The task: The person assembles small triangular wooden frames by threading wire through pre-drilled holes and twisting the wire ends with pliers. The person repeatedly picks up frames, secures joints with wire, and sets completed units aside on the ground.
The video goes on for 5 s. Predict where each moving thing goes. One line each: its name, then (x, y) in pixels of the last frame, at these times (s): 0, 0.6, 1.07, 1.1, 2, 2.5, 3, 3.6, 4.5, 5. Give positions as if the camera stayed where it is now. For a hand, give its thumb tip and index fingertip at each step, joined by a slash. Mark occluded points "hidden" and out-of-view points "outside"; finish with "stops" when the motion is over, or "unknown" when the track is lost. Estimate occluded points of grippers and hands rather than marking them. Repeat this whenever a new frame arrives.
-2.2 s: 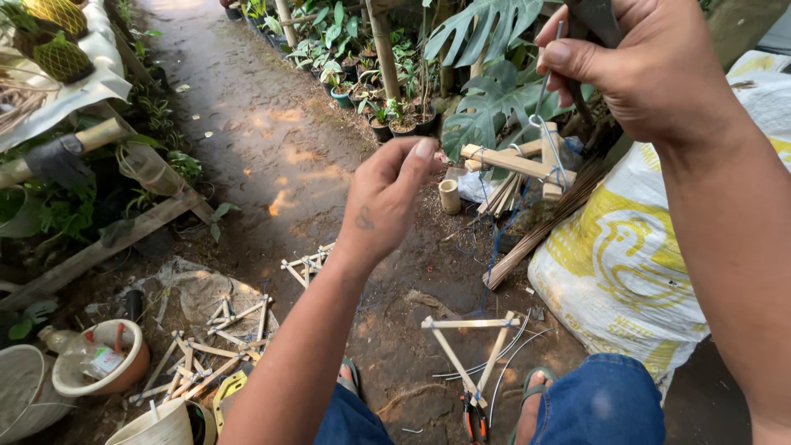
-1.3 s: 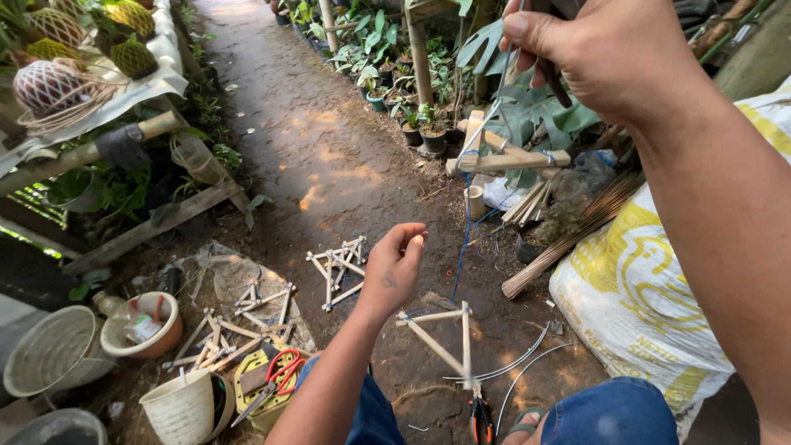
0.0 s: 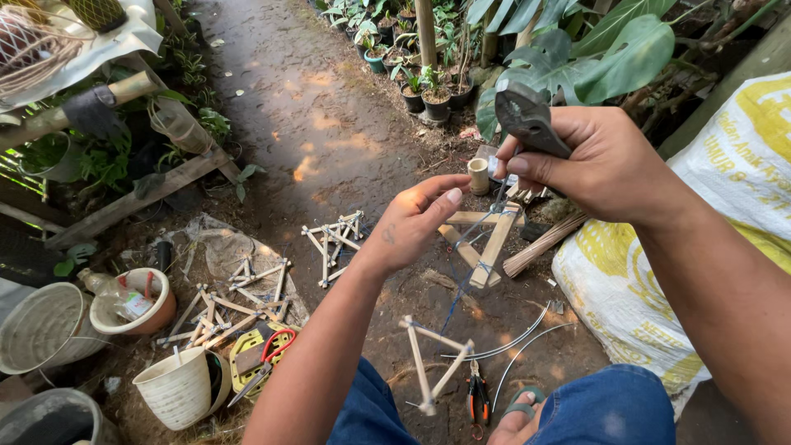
wooden triangle hanger with wire hook and blue strings: (482, 237) (465, 238) (461, 260) (460, 260) (453, 265) (410, 255) (396, 260) (399, 265) (402, 271) (405, 270)
gray metal pliers: (531, 124) (498, 152) (490, 181) (490, 181) (493, 186) (487, 268) (466, 271) (463, 267) (462, 274) (467, 275)
left hand: (460, 198)/(470, 180) (436, 192)/(458, 200) (439, 213)/(462, 234) (439, 214)/(463, 235) (418, 237)/(441, 239) (390, 239)/(395, 229) (423, 258)/(406, 246) (432, 264)/(398, 250) (425, 268)/(398, 250) (421, 271)/(402, 249)
right hand: (515, 163)/(506, 158) (490, 184)/(477, 179) (484, 207)/(472, 202) (484, 209)/(471, 204) (479, 209)/(466, 193) (491, 293)/(480, 253) (483, 304)/(473, 247) (475, 298)/(470, 242) (478, 294)/(458, 252) (484, 293)/(455, 255)

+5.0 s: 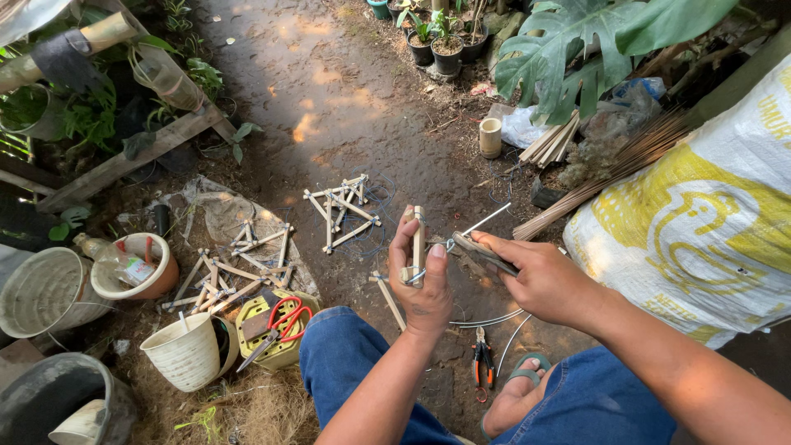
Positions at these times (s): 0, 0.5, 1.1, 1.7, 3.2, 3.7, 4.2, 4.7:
wooden triangle hanger with wire hook and blue strings: (418, 247) (437, 242) (468, 258) (489, 245) (478, 266) (444, 258) (450, 257) (471, 238)
gray metal pliers: (486, 253) (507, 223) (482, 184) (532, 153) (524, 149) (522, 232) (525, 219) (508, 140)
left hand: (436, 249)/(415, 223) (395, 211)/(430, 212) (425, 206)/(487, 229) (484, 261)/(469, 224) (493, 293)/(477, 223) (435, 270)/(457, 222) (446, 270)/(456, 223) (440, 247)/(452, 185)
right hand: (503, 273)/(474, 231) (507, 246)/(495, 217) (470, 202)/(481, 195) (508, 186)/(505, 176) (505, 180)/(508, 175) (525, 263)/(510, 238) (528, 246)/(511, 225) (491, 178)/(502, 177)

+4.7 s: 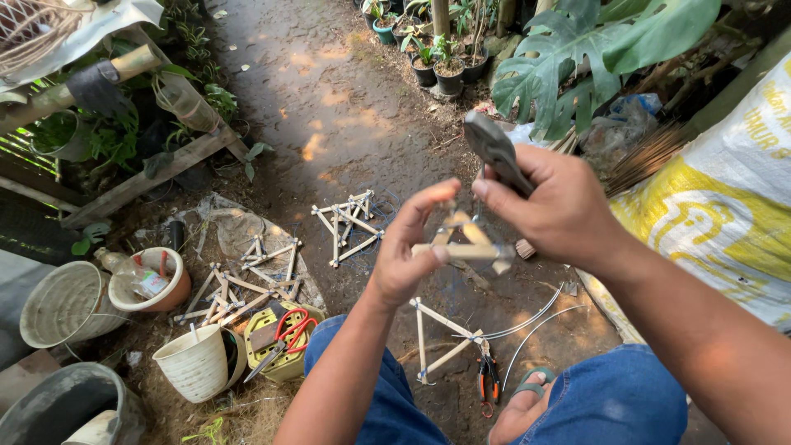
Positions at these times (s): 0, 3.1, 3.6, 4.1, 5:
wooden triangle hanger with wire hook and blue strings: (467, 245) (582, 12) (582, 15) (587, 4) (527, 53)
gray metal pliers: (498, 153) hidden hidden outside (764, 11)
left hand: (438, 254)/(450, 196) (513, 215)/(512, 203) (501, 223)/(490, 194) (474, 237)/(494, 173) (467, 214)/(496, 198)

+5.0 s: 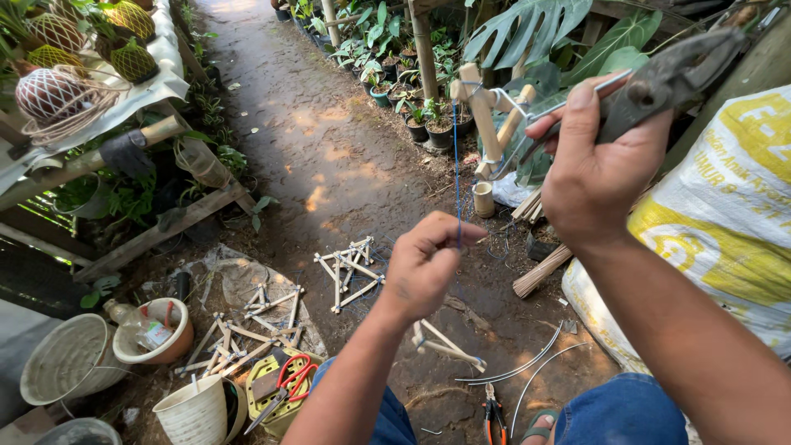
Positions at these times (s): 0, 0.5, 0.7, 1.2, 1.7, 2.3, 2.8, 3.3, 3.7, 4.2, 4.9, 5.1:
wooden triangle hanger with wire hook and blue strings: (489, 117) (424, 150) (422, 171) (416, 169) (411, 181) (425, 195) (466, 178) (487, 198) (472, 192) (482, 149) (488, 185) (480, 200)
gray metal pliers: (655, 87) (567, 191) (536, 218) (473, 286) (514, 233) (525, 230) (520, 223) (557, 197) (565, 115) (575, 98) (552, 86) (524, 96)
left hand: (453, 250)/(478, 234) (456, 193)/(420, 186) (450, 191)/(412, 174) (410, 191)/(398, 167) (389, 200)/(386, 169) (399, 186)/(417, 166) (415, 164)/(424, 174) (433, 171)/(452, 186) (420, 165)/(444, 180) (466, 263)/(474, 258) (427, 190)/(400, 131) (466, 188)/(465, 148)
right hand: (582, 93)/(598, 89) (517, 174)/(516, 183) (502, 205)/(499, 206) (450, 271)/(450, 267) (484, 238)/(482, 246) (501, 244)/(501, 247) (493, 240)/(488, 235) (510, 213)/(519, 173) (518, 131)/(519, 138) (534, 83)/(535, 95) (513, 111)/(516, 117) (492, 136)/(500, 142)

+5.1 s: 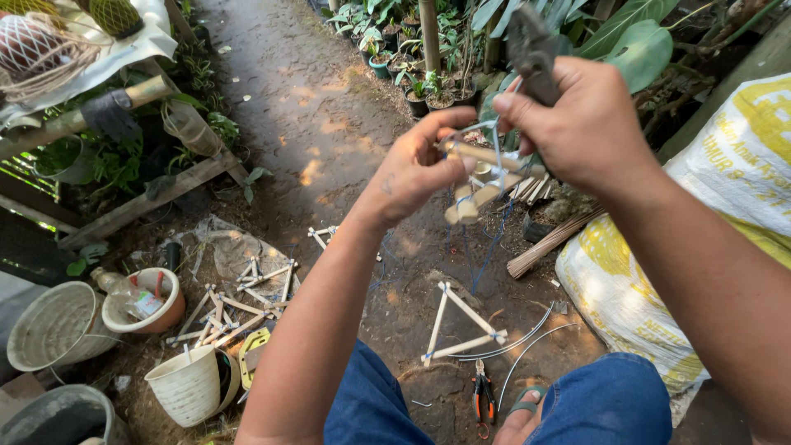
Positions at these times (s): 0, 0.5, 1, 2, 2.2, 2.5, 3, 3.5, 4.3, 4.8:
wooden triangle hanger with wire hook and blue strings: (482, 171) (460, 171) (428, 143) (457, 148) (459, 149) (458, 148) (458, 145) (459, 129) (461, 90) (466, 88)
gray metal pliers: (534, 59) (543, 166) (507, 213) (560, 164) (573, 156) (576, 153) (579, 150) (582, 149) (545, 176) (523, 192)
left hand: (468, 158)/(469, 117) (441, 129)/(455, 136) (404, 96)/(415, 100) (441, 144)/(444, 119) (445, 171)/(449, 143) (430, 161)/(430, 143) (429, 157)/(437, 138) (442, 179)/(452, 142) (449, 156)/(469, 143) (430, 157)/(454, 125)
right hand: (498, 101)/(505, 108) (517, 175)/(499, 164) (489, 227)/(479, 228) (538, 178)/(526, 179) (547, 171)/(537, 172) (552, 166)/(541, 167) (552, 162)/(544, 163) (554, 167)/(543, 167) (521, 193)/(506, 187) (499, 207)/(481, 195)

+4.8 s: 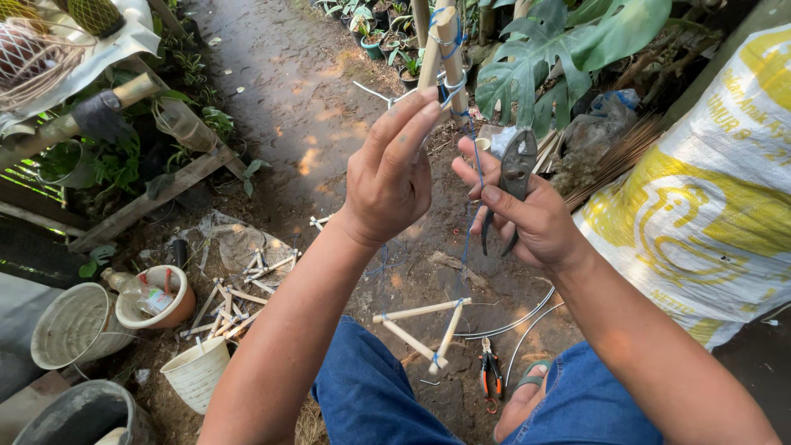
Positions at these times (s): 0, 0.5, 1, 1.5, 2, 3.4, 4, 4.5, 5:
wooden triangle hanger with wire hook and blue strings: (442, 62) (456, 93) (482, 89) (471, 132) (475, 172) (521, 190) (501, 163) (485, 182) (468, 174)
gray metal pliers: (514, 173) (518, 170) (553, 155) (561, 221) (593, 174) (558, 88) (514, 43) (487, 73) (518, 50)
left hand: (411, 140)/(430, 103) (422, 132)/(386, 64) (448, 137)/(469, 102) (443, 166)/(460, 147) (442, 190)/(456, 188) (446, 182)/(453, 164) (420, 184)/(404, 160) (411, 164)/(430, 154) (386, 178)/(441, 151)
right hand: (489, 191)/(470, 179) (485, 188)/(476, 186) (514, 167)/(500, 160) (525, 231)/(508, 218) (545, 191)/(538, 194) (523, 125)/(522, 123) (500, 70)/(523, 83) (480, 98)/(508, 106) (495, 76)/(508, 97)

